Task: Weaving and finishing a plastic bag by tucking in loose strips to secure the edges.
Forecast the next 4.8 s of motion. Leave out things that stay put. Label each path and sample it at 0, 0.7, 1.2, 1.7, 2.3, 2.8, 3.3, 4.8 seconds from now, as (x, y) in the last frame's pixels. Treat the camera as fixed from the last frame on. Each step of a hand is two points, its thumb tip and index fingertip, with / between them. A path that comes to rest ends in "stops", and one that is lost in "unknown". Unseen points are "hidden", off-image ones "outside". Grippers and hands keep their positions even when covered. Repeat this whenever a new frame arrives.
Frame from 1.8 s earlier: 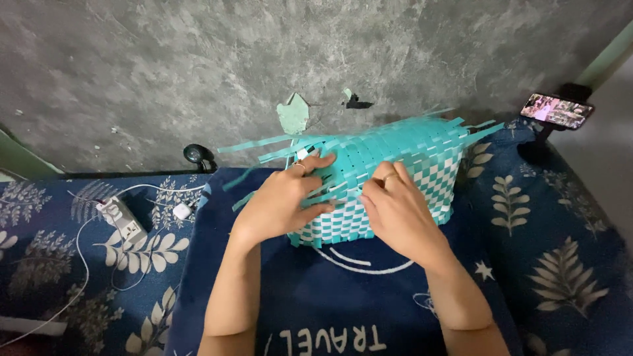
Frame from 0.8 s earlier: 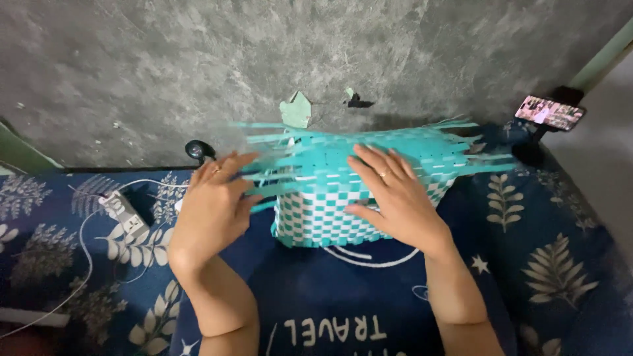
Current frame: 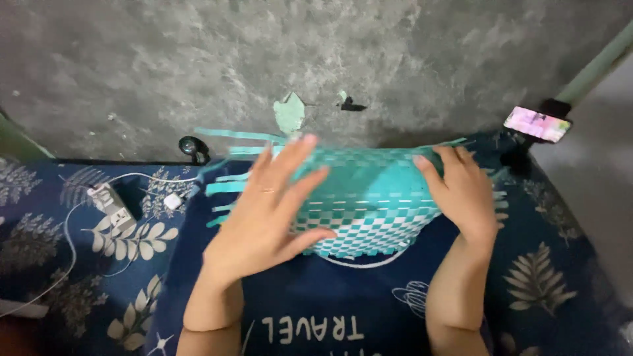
teal and white woven plastic bag: (356, 196) (330, 184) (314, 178) (315, 168) (302, 143) (299, 150) (316, 150) (308, 179)
left hand: (331, 229)/(325, 169) (262, 193)/(312, 154) (300, 227)/(313, 142) (328, 203)/(328, 136) (277, 162)/(252, 97) (286, 174)/(268, 100) (337, 182)/(312, 116) (331, 213)/(317, 147)
right hand: (418, 159)/(432, 150) (409, 192)/(412, 169) (407, 197)/(398, 176) (423, 289)/(395, 265) (386, 164)/(389, 169) (382, 160)/(372, 155) (399, 142)/(404, 148) (414, 168)/(403, 165)

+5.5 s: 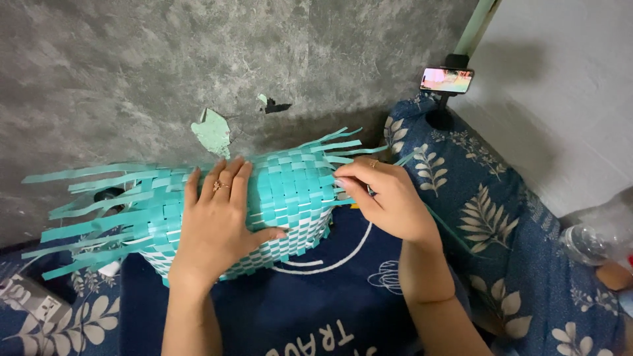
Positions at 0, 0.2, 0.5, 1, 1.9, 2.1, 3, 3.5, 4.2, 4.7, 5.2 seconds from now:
left hand: (287, 236)/(247, 166) (286, 237)/(247, 167) (286, 237)/(247, 167) (285, 229)/(279, 170) (280, 226)/(282, 165) (278, 224)/(280, 164) (287, 220)/(284, 161) (281, 215)/(276, 156) (280, 215)/(275, 156) (280, 214)/(276, 156) (278, 211)/(270, 152)
right hand: (343, 179)/(336, 178) (347, 179)/(339, 175) (348, 177)/(342, 174) (337, 197)/(334, 198) (340, 189)/(355, 202) (341, 191)/(351, 203) (347, 184)/(359, 197) (350, 178)/(363, 196) (340, 182)/(356, 197) (328, 187)/(340, 196) (311, 185)/(329, 197)

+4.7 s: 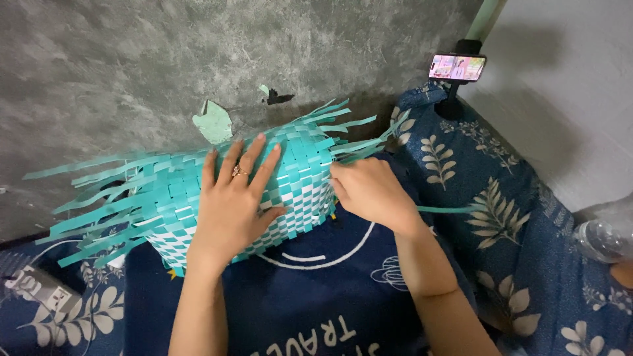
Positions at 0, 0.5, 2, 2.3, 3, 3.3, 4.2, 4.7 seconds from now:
right hand: (333, 179)/(346, 188) (316, 177)/(335, 189) (333, 185)/(343, 195) (329, 184)/(341, 196) (333, 186)/(346, 197) (327, 189)/(338, 197) (330, 187)/(342, 198) (297, 197)/(299, 196)

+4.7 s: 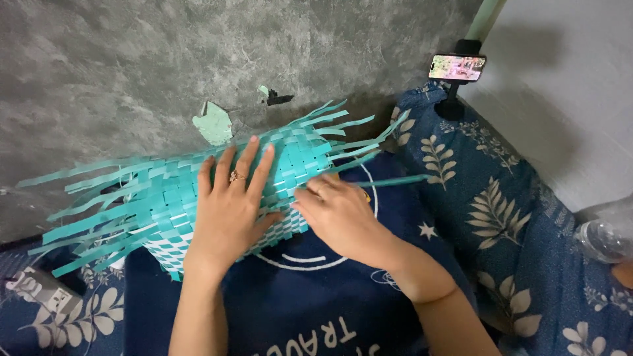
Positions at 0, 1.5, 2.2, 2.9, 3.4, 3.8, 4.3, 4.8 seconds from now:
left hand: (279, 217)/(274, 149) (271, 228)/(266, 153) stops
right hand: (295, 200)/(297, 199) (315, 197)/(328, 210) (334, 192)/(344, 203) (323, 192)/(339, 207) (315, 206)/(325, 200) (326, 197)/(331, 197) (301, 192)/(319, 195) (295, 206)/(307, 211)

